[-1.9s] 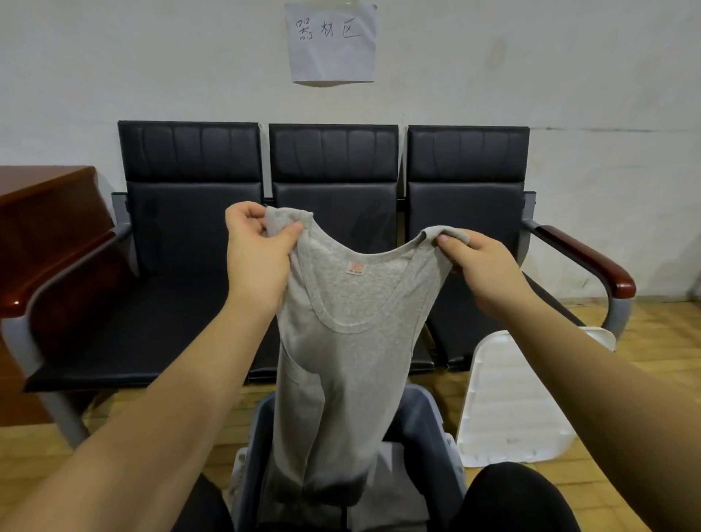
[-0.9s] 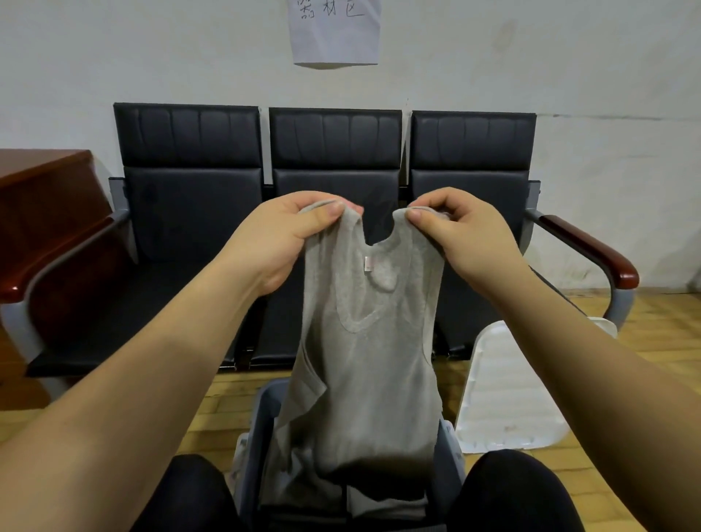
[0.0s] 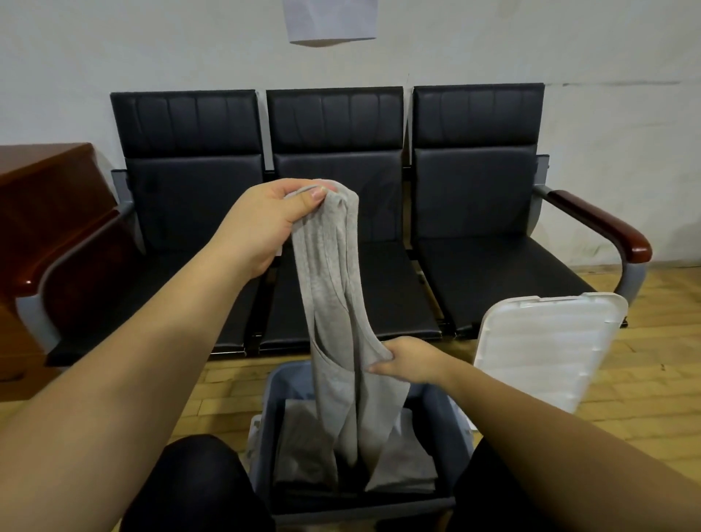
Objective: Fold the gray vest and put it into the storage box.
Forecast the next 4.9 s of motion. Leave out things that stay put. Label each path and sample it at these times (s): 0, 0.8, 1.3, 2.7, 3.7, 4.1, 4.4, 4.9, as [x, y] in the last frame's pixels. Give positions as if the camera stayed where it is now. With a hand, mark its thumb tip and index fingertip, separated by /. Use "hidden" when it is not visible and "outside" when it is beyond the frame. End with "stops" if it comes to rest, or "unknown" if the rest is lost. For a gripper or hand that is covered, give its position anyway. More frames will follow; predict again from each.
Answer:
gray vest: [348, 346] [355, 344] [370, 362] [351, 366] [357, 358] [353, 373] [351, 362] [349, 346]
left hand: [320, 190]/[338, 188] [317, 194]/[324, 196] [359, 213]/[364, 227] [283, 269]/[290, 272] [224, 279]/[230, 275] [220, 294]/[238, 292] [230, 302]/[238, 285] [230, 283]/[230, 281]
right hand: [366, 368]/[373, 369] [380, 331]/[364, 327] [375, 330]/[357, 325] [440, 271]/[422, 282] [498, 291]/[492, 289] [498, 303]/[482, 298] [486, 307]/[480, 295] [492, 297]/[494, 303]

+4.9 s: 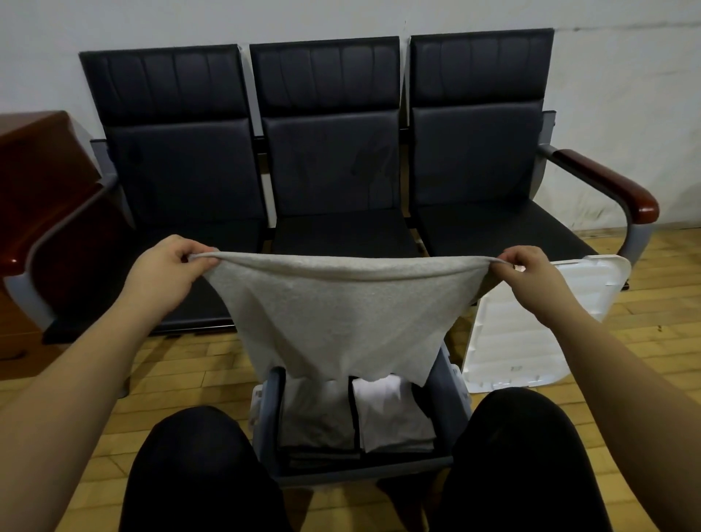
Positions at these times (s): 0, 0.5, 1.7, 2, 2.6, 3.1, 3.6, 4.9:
gray vest: [345, 316] [351, 310] [362, 331] [362, 339] [364, 345] [367, 311] [329, 284] [344, 227]
left hand: [217, 254]/[216, 252] [213, 235]/[221, 235] [367, 202]/[384, 193] [379, 240]/[365, 180] [383, 288]/[369, 253] [299, 270]/[306, 272] [278, 214]/[292, 204] [312, 180]/[315, 175]
right hand: [493, 261]/[495, 267] [497, 240]/[485, 235] [359, 230]/[356, 220] [349, 248]/[360, 234] [354, 256]/[368, 247] [416, 236]/[425, 232] [415, 226]/[415, 228] [385, 168]/[380, 171]

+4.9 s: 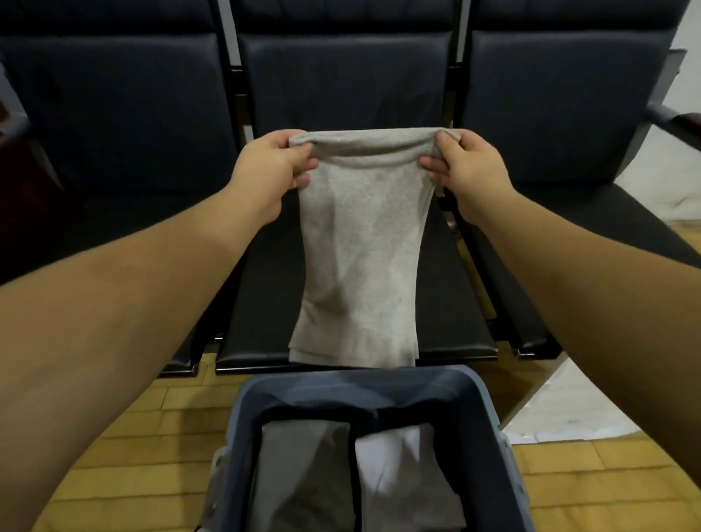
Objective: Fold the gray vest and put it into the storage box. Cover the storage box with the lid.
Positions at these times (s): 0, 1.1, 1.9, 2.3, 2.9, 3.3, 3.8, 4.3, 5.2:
gray vest: [361, 247] [352, 297] [356, 385] [335, 515] [317, 470] [314, 480] [332, 505] stops
white plastic box lid: [580, 400] [580, 400] [580, 400] [580, 400] [580, 400] [580, 400] [580, 400] [636, 383] [682, 436]
left hand: [307, 149]/[313, 139] [307, 309]/[289, 307] [296, 408]/[302, 399] [276, 488]/[277, 488] [282, 488]/[271, 492] [289, 502]/[271, 507] [395, 430]/[403, 440] [610, 362]/[601, 333] outside
right hand: [442, 135]/[431, 139] [385, 314]/[405, 326] [420, 410]/[424, 386] [395, 481]/[384, 491] [375, 492]/[352, 493] [373, 516]/[372, 519] [444, 445]/[439, 445] outside outside

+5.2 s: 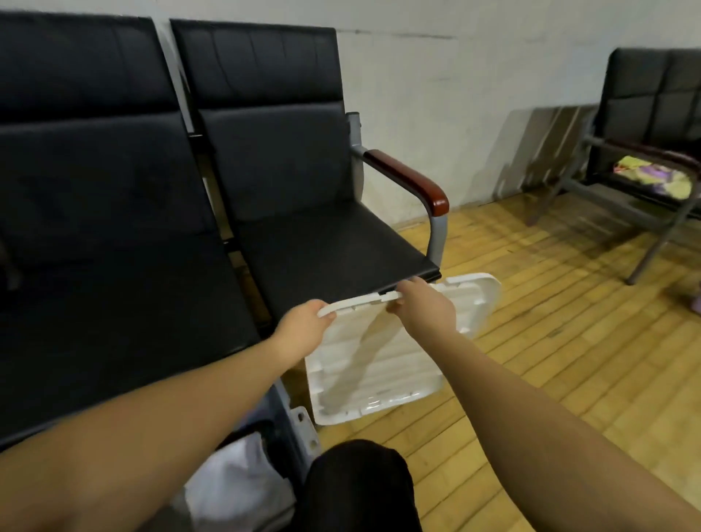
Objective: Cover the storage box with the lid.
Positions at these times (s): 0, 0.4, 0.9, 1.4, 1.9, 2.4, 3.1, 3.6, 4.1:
white plastic box lid: [389, 351] [312, 347] outside outside outside [126, 523] [151, 509] stops
left hand: [334, 308]/[333, 312] [203, 298]/[197, 284] outside outside outside outside outside outside outside
right hand: [393, 301]/[394, 295] [327, 238]/[333, 234] [68, 355]/[92, 326] [180, 443]/[192, 448] [233, 438]/[236, 431] [262, 421]/[266, 394] [280, 415]/[293, 413] [266, 414]/[305, 423] [269, 411]/[303, 424]

